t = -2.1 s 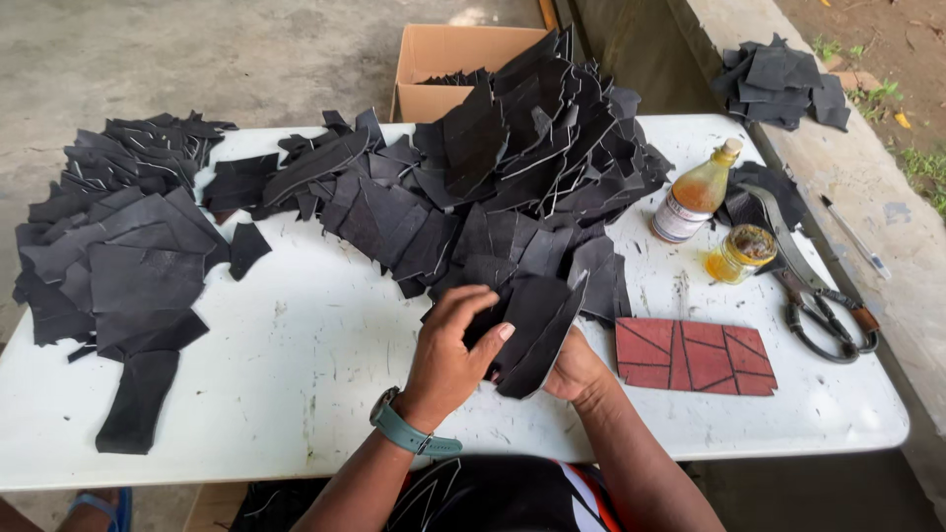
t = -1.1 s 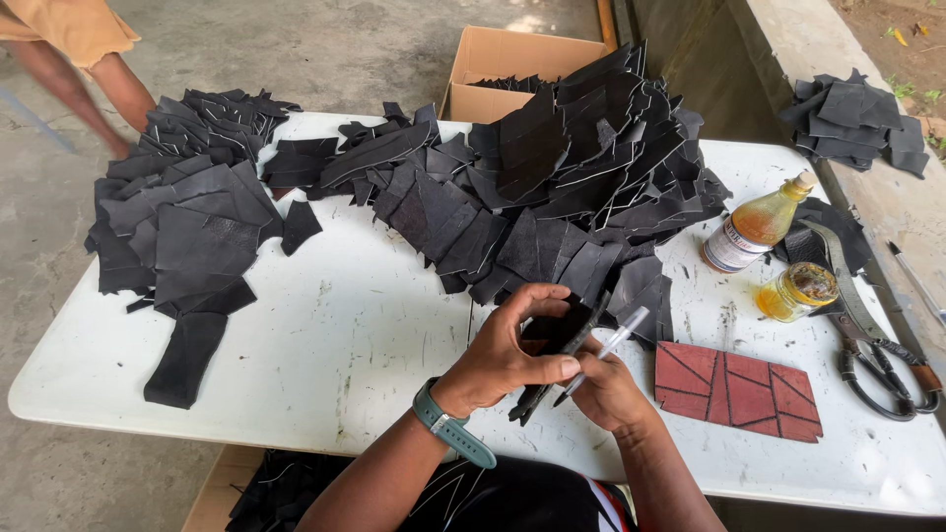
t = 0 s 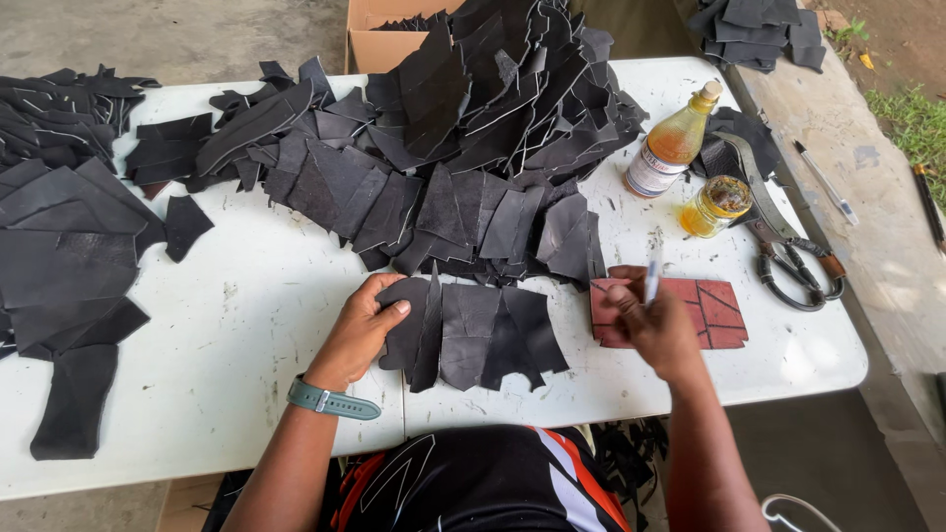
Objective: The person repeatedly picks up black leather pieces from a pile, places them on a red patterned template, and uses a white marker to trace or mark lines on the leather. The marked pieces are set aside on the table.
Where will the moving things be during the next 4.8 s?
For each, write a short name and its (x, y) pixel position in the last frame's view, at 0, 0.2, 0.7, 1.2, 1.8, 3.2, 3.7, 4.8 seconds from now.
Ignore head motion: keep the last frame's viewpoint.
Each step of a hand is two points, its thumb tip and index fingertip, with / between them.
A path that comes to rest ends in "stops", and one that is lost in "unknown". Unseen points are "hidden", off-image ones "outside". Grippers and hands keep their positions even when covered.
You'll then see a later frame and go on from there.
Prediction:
black leather patchwork panel: (470, 334) (471, 335) (462, 335) (458, 317) (479, 337) (474, 298) (496, 298) (497, 298)
red patterned template: (670, 313) (670, 313) (653, 318) (651, 322) (674, 275) (475, 301) (496, 302) (498, 303)
white marker pen: (650, 285) (675, 281) (666, 271) (671, 274) (757, 250) (582, 273) (601, 259) (614, 263)
left hand: (405, 301)/(409, 285) (376, 280)/(407, 282) (348, 276)/(402, 282) (524, 351)/(553, 349) (435, 281)/(442, 278) (414, 283)/(414, 254) (422, 281)/(436, 270) (427, 285)/(430, 275)
right hand: (614, 290)/(612, 279) (639, 310)/(678, 268) (634, 329)/(671, 277) (640, 316)/(672, 293) (712, 263)/(720, 262) (546, 309)/(544, 295) (565, 295)/(560, 281) (570, 295)/(564, 276)

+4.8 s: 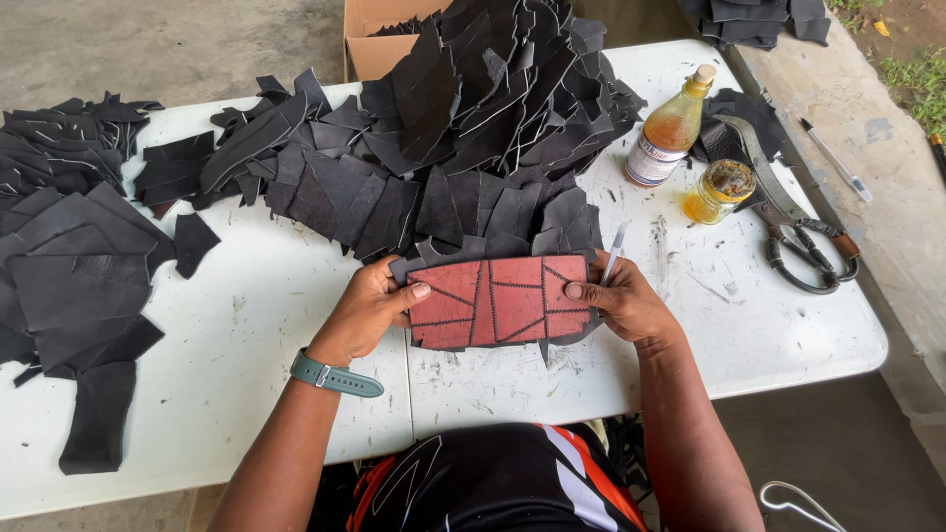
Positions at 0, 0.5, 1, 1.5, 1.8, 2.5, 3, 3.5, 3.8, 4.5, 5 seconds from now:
black leather patchwork panel: (497, 297) (493, 299) (498, 297) (479, 326) (479, 327) (449, 328) (456, 366) (453, 378) stops
red patterned template: (498, 301) (498, 303) (504, 303) (483, 335) (492, 339) (647, 264) stops
white marker pen: (613, 254) (603, 260) (615, 259) (561, 278) (553, 290) (707, 240) (711, 270) stops
left hand: (426, 288)/(430, 277) (423, 295)/(418, 293) (427, 294)/(424, 271) (417, 324)/(416, 311) (419, 334)/(410, 313) (403, 312)/(378, 257) (458, 353)/(443, 313) (457, 371)/(465, 332) (459, 373)/(481, 332) (460, 373)/(473, 329) (470, 354)/(471, 331)
right hand: (572, 289)/(566, 270) (568, 287)/(561, 273) (569, 289)/(567, 272) (549, 319)/(562, 257) (536, 325)/(550, 275) (719, 246)/(750, 221) (514, 332)/(523, 269) (491, 354)/(482, 339) (486, 351)/(474, 342) (485, 370)/(475, 331) (484, 353)/(481, 336)

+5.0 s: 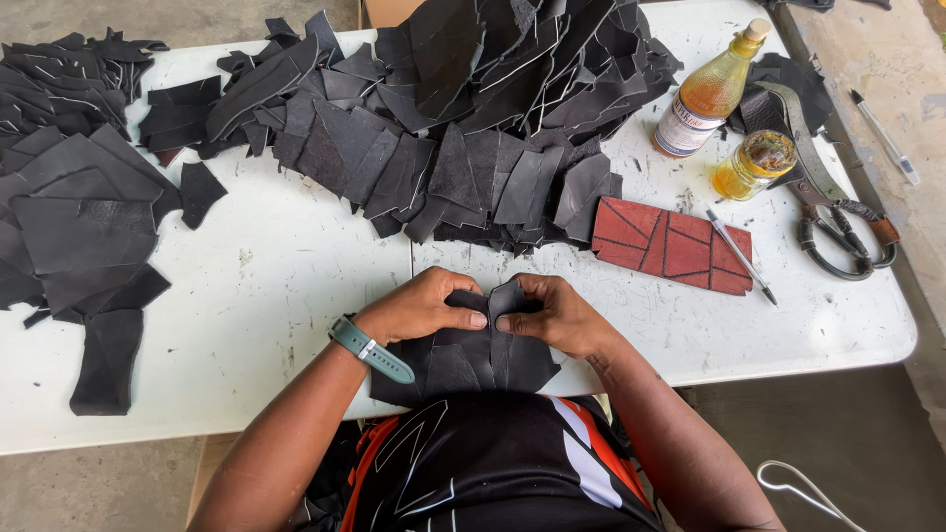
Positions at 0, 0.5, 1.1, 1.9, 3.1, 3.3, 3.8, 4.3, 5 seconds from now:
black leather patchwork panel: (466, 352) (466, 351) (468, 350) (468, 353) (516, 266) (497, 230) (508, 229) (515, 217) (490, 217)
left hand: (483, 327)/(485, 304) (484, 323)/(481, 309) (479, 308)/(480, 303) (479, 308)/(479, 310) (443, 334)/(454, 333) (474, 282)/(484, 268) (505, 251)/(503, 225) (515, 272)/(517, 246) (508, 255)/(502, 232)
right hand: (498, 327)/(496, 310) (501, 325)/(511, 315) (497, 313)/(502, 314) (498, 308)/(495, 303) (547, 266)/(539, 243) (539, 261)/(535, 235) (538, 276)/(533, 252) (565, 302)/(549, 283) (544, 257)/(538, 258)

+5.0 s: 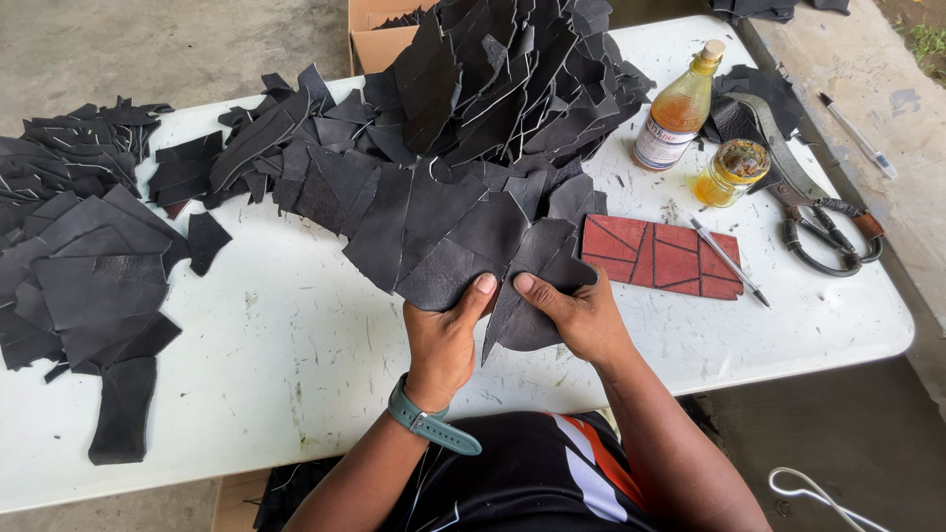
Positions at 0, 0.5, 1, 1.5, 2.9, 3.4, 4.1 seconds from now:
black leather patchwork panel: (467, 248) (465, 251) (475, 257) (471, 253) (469, 247) (483, 238) (474, 238)
left hand: (486, 283)/(480, 261) (495, 281)/(488, 270) (480, 293)/(479, 266) (487, 299)/(484, 277) (498, 289)/(491, 270) (489, 293)/(493, 261) (494, 290)/(493, 293)
right hand: (522, 282)/(518, 283) (516, 280)/(519, 288) (517, 303)/(514, 275) (517, 302)/(517, 279) (519, 286)/(525, 267) (536, 305)/(526, 288) (524, 299)/(528, 288)

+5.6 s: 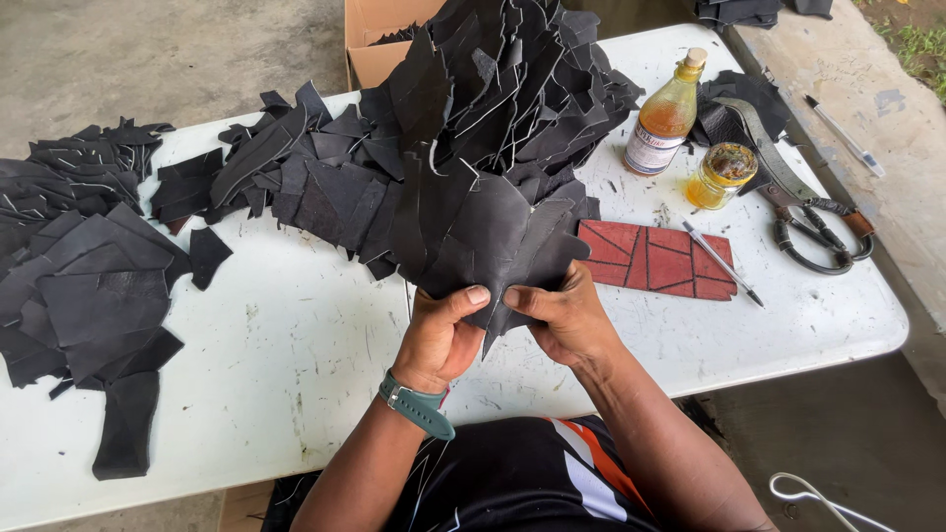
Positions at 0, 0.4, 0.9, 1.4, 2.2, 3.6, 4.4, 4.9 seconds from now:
black leather patchwork panel: (485, 239) (450, 253) (483, 331) (488, 328) (493, 330) (477, 330) (508, 308) (520, 291)
red patterned template: (656, 260) (656, 260) (656, 260) (656, 260) (656, 260) (477, 331) (514, 314) (524, 294)
white marker pen: (723, 263) (723, 263) (723, 263) (723, 263) (709, 252) (564, 295) (627, 248) (632, 247)
left hand: (481, 295)/(478, 250) (483, 289)/(471, 268) (481, 360)/(485, 337) (502, 361)/(507, 305) (504, 360)/(510, 302) (409, 333)/(396, 304) (440, 332)/(452, 309) (451, 297)/(457, 271)
right hand: (508, 294)/(508, 266) (497, 290)/(502, 282) (553, 317)/(546, 305) (524, 336)/(518, 334) (701, 260)/(721, 227) (554, 325)/(566, 292) (600, 287)/(590, 267) (602, 273)/(594, 266)

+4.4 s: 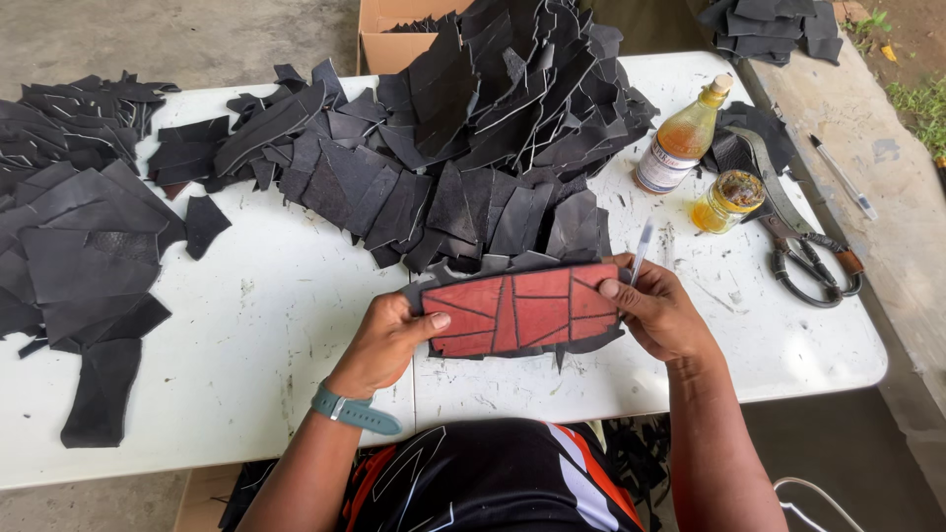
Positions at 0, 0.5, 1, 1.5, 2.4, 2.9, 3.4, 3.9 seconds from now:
black leather patchwork panel: (514, 304) (525, 289) (518, 284) (520, 283) (528, 287) (523, 286) stops
red patterned template: (520, 310) (530, 292) (521, 288) (523, 290) (532, 296) (528, 296) stops
white marker pen: (640, 254) (640, 255) (644, 258) (643, 259) (644, 268) (655, 274) (636, 266) (636, 277)
left hand: (445, 322)/(458, 300) (459, 288)/(467, 263) (447, 280)/(453, 255) (446, 285)/(451, 260) (454, 282)/(455, 263) (449, 279)/(454, 254) (443, 279)/(443, 242) (443, 286)/(443, 254)
right hand: (606, 291)/(596, 272) (606, 279)/(596, 272) (590, 288)/(589, 272) (592, 284)/(596, 282) (600, 289)/(609, 287) (598, 294)/(609, 292) (593, 290)/(597, 286) (594, 295)/(595, 285)

